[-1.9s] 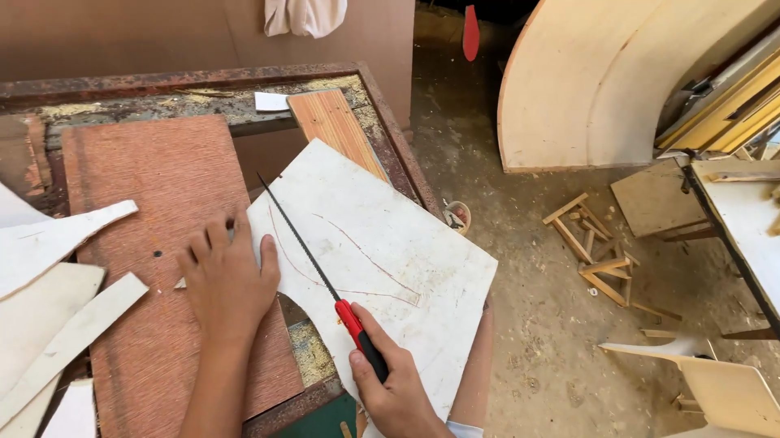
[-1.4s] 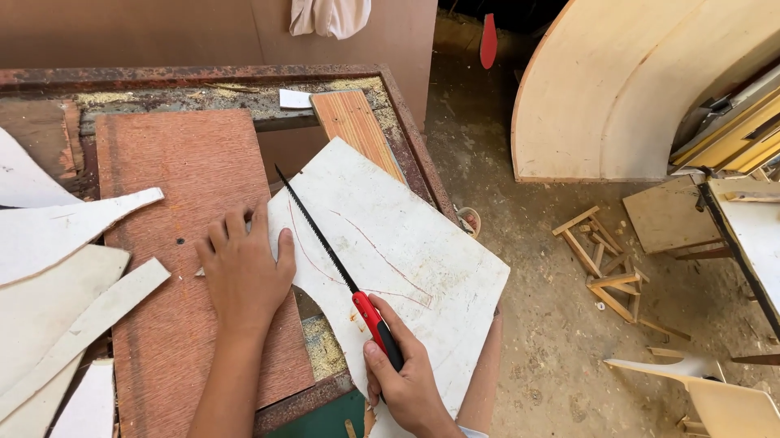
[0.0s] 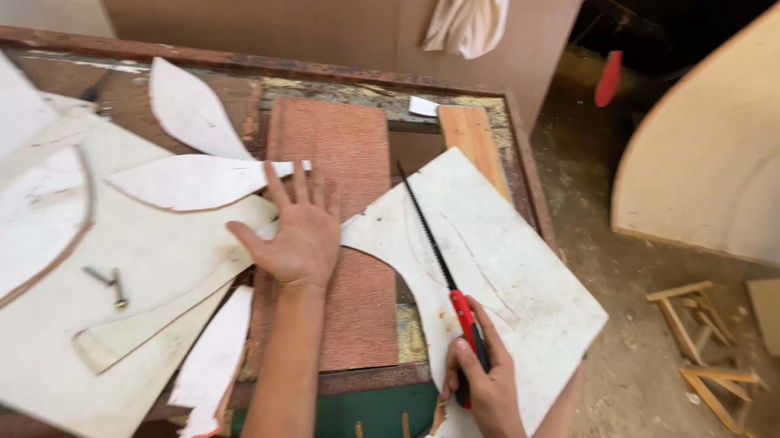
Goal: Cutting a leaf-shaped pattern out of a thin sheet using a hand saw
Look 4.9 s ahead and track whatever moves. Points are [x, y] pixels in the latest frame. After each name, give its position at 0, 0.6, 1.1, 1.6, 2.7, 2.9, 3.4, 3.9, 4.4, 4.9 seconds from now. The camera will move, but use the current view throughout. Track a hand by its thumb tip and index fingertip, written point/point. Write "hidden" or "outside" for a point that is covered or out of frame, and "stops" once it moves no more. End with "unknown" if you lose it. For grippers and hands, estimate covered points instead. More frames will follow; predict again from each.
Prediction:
hand saw with red and black handle: [451, 285] [450, 289] [446, 289] [446, 291] [445, 289] [441, 289] [437, 285] [434, 277] [429, 262] [432, 262]
left hand: [231, 225]/[270, 161] [400, 218]/[389, 179] [396, 227]/[382, 190] [396, 228]/[379, 191] [399, 217]/[392, 180] stops
right hand: [457, 339]/[470, 295] [458, 344]/[467, 299] [450, 348]/[460, 304] [451, 349]/[462, 305] [450, 348]/[460, 303] [445, 346]/[457, 301] [448, 339]/[450, 295] [444, 328]/[447, 287] [438, 310]/[440, 271] [447, 316]/[450, 277]

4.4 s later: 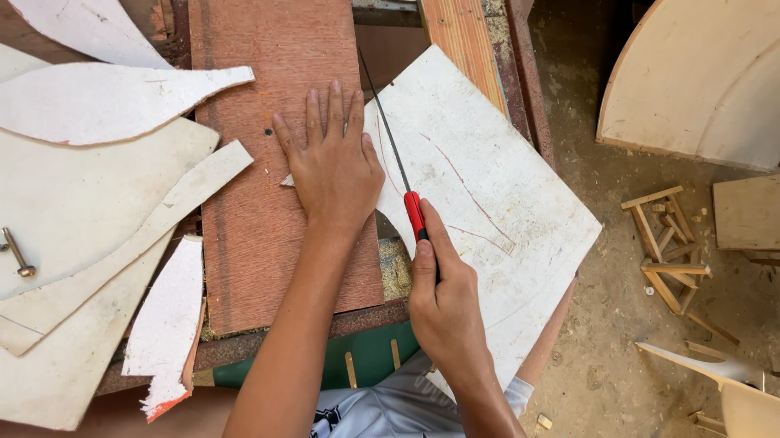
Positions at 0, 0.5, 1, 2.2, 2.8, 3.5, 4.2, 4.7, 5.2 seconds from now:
hand saw with red and black handle: [408, 190] [412, 189] [441, 249] [423, 245] [417, 223] [410, 206] [404, 198] [399, 181] [402, 182]
right hand: [422, 246]/[423, 199] [433, 251]/[435, 206] [443, 321]/[458, 270] [425, 309]/[432, 259] [420, 288]/[425, 234] [411, 264]/[415, 209] [402, 253]/[406, 199] [398, 238]/[403, 182] [403, 249]/[408, 197]

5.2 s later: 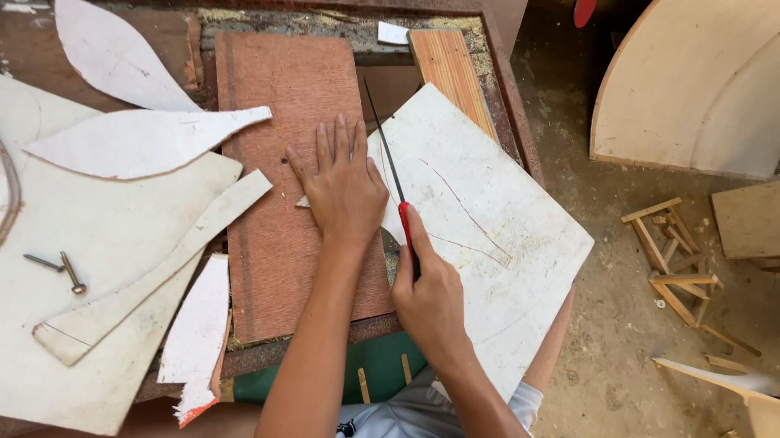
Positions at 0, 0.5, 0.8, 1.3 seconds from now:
hand saw with red and black handle: [402, 200] [400, 190] [398, 168] [474, 220]
left hand: [370, 162]/[361, 123] [371, 164]/[364, 128] [370, 167]/[357, 153] [354, 163]/[343, 164]
right hand: [406, 259]/[408, 212] [405, 242]/[409, 197] [410, 215]/[410, 173] [433, 290]/[486, 237]

